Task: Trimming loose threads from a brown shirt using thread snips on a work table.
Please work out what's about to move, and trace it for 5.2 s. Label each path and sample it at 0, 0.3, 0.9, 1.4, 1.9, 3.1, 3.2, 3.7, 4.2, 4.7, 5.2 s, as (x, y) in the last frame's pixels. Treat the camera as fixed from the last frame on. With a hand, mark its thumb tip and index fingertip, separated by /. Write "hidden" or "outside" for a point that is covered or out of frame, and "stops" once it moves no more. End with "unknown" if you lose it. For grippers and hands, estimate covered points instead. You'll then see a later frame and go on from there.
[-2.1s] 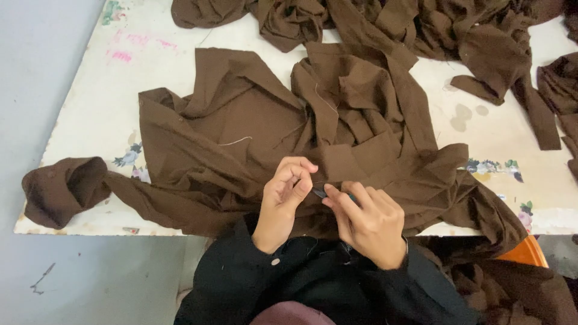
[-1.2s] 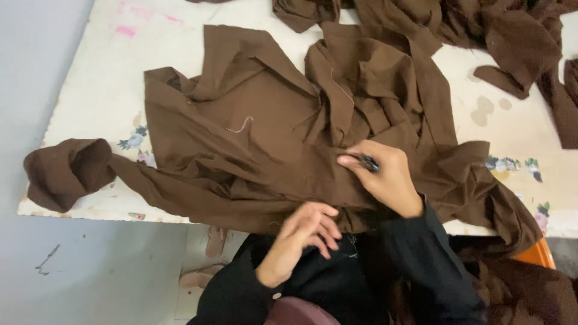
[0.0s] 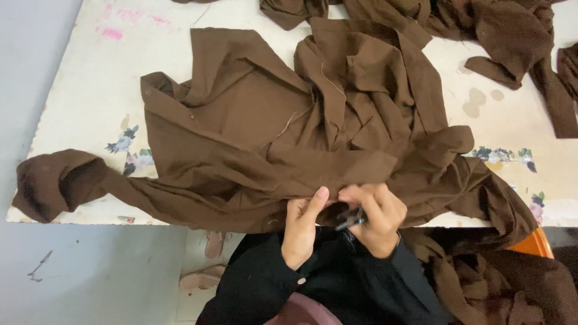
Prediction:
brown button-up shirt: (309, 134) (308, 132) (310, 132) (306, 133) (308, 133) (312, 137) (312, 138) (311, 141) (330, 77) (318, 54) (331, 52)
black and teal thread snips: (352, 219) (356, 214) (364, 203) (360, 201) (406, 183) (376, 196) (375, 196) (371, 190) (374, 104) (373, 73) (365, 108)
left hand: (328, 191)/(340, 195) (323, 194)/(300, 218) (326, 195)/(302, 218) (323, 193)/(317, 217) (323, 200)/(295, 220) (293, 166)/(257, 141) (288, 167)/(261, 147) (280, 157)/(265, 151) (286, 79)/(275, 75) (282, 26)/(281, 31) (332, 107)/(330, 104)
right hand: (341, 193)/(339, 194) (432, 245)/(392, 253) (357, 203)/(367, 193) (350, 203)/(356, 195) (402, 197)/(412, 169) (355, 179)/(362, 179) (356, 181)/(364, 183) (366, 187)/(368, 179) (376, 111)/(376, 97) (373, 81)/(372, 64) (337, 101)/(334, 102)

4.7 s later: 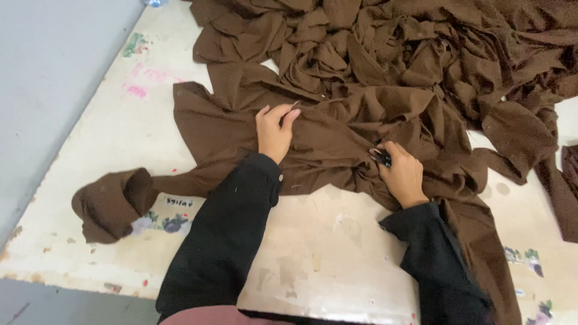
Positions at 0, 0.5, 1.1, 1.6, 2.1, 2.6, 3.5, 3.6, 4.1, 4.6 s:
brown button-up shirt: (330, 137) (342, 157) (340, 146) (339, 143) (339, 144) (341, 144) (351, 149) (349, 147) (353, 149) (351, 158)
black and teal thread snips: (381, 157) (373, 212) (371, 214) (431, 204) (381, 212) (459, 196) (407, 235) (399, 222) (372, 209) (368, 216)
left hand: (298, 109)/(296, 111) (339, 202)/(338, 197) (344, 210)/(344, 208) (345, 210)/(344, 210) (345, 202)/(337, 186) (332, 197)/(325, 199) (334, 201)/(335, 207) (330, 195)/(333, 203) (332, 203)/(330, 213) (337, 212)/(344, 209)
right hand: (381, 164)/(381, 149) (345, 201)/(343, 200) (342, 204)/(342, 198) (415, 176)/(409, 194) (350, 210)/(357, 204) (436, 162)/(448, 162) (392, 239)/(385, 255) (387, 240)/(379, 214) (359, 215)/(371, 201) (362, 219)/(365, 208)

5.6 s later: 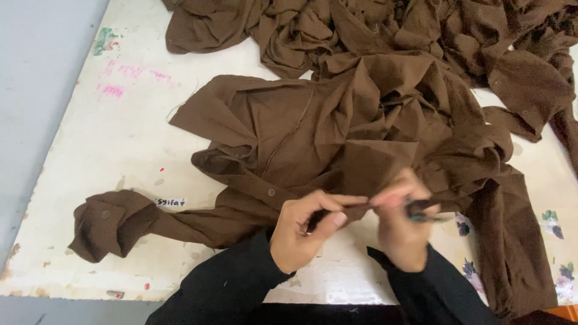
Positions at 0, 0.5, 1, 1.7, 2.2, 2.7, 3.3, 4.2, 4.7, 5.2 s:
black and teal thread snips: (423, 215) (425, 222) (460, 220) (373, 231) (399, 207) (372, 193) (365, 234) (423, 264) (418, 203) (393, 215)
left hand: (344, 216)/(349, 218) (318, 199)/(315, 203) (314, 189)/(312, 200) (303, 186)/(311, 193) (298, 178)/(307, 184) (305, 187)/(313, 189) (332, 206)/(330, 209) (324, 198)/(326, 197) (321, 210)/(322, 215) (315, 193)/(313, 204)
right hand: (382, 190)/(377, 205) (400, 188)/(384, 197) (435, 190)/(413, 215) (346, 199)/(347, 189) (367, 206)/(374, 188) (361, 194)/(366, 182) (338, 203)/(339, 201) (390, 235)/(379, 253) (391, 191)/(384, 147) (396, 225)/(344, 185)

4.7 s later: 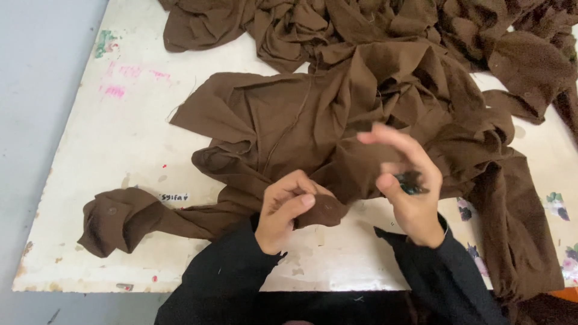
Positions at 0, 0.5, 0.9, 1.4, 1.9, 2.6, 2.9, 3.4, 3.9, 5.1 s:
brown button-up shirt: (341, 134) (345, 136) (346, 168) (342, 198) (343, 204) (342, 202) (343, 206) (334, 197) (329, 219) (303, 244)
black and teal thread snips: (409, 183) (385, 197) (393, 246) (389, 274) (362, 280) (407, 252) (356, 315) outside (335, 241) outside
left hand: (315, 196)/(317, 201) (309, 180)/(309, 191) (344, 282)/(333, 237) (317, 283)/(323, 274) (321, 294)/(329, 272) (297, 297)/(301, 291) (305, 302)/(314, 291) (289, 286)/(298, 270) (285, 306)/(291, 299) outside/(221, 299)
right hand: (381, 173)/(375, 131) (386, 205)/(337, 171) (350, 237)/(346, 237) (365, 278)/(374, 247) (356, 281)/(361, 274) (380, 221)/(398, 201) (312, 294)/(326, 274) outside (315, 249)/(302, 232) outside

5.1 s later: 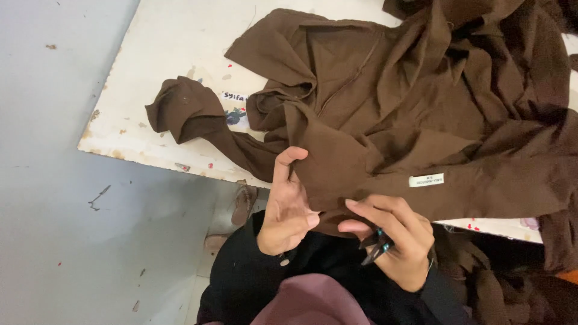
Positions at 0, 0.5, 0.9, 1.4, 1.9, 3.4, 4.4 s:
brown button-up shirt: (402, 113) (400, 109) (400, 106) (393, 112) (392, 114) (378, 117) (387, 120)
black and teal thread snips: (377, 246) (365, 244) (361, 246) (403, 284) (355, 214) (392, 199) (408, 202)
left hand: (317, 214)/(304, 156) (312, 193)/(288, 142) (330, 215)/(328, 197) (308, 201)/(315, 197) (315, 211)/(323, 204) (324, 196)/(315, 172) (360, 206)/(360, 204)
right hand: (342, 219)/(351, 204) (349, 209)/(351, 203) (353, 203)/(347, 206) (383, 293)/(361, 277) (336, 219)/(342, 207) (363, 186)/(367, 173) (377, 197)/(376, 218)

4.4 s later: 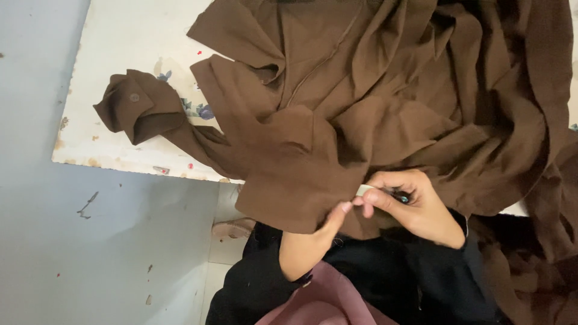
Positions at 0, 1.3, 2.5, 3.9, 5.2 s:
black and teal thread snips: (397, 196) (411, 195) (400, 211) (400, 229) (416, 225)
left hand: (346, 202)/(346, 200) (366, 201)/(362, 196) (359, 203)/(361, 196) (359, 201)/(364, 201) (320, 183)/(306, 157)
right hand: (363, 193)/(364, 215) (386, 175)/(382, 188) (382, 217)/(392, 202) (358, 238)/(392, 207) (392, 222)/(409, 220)

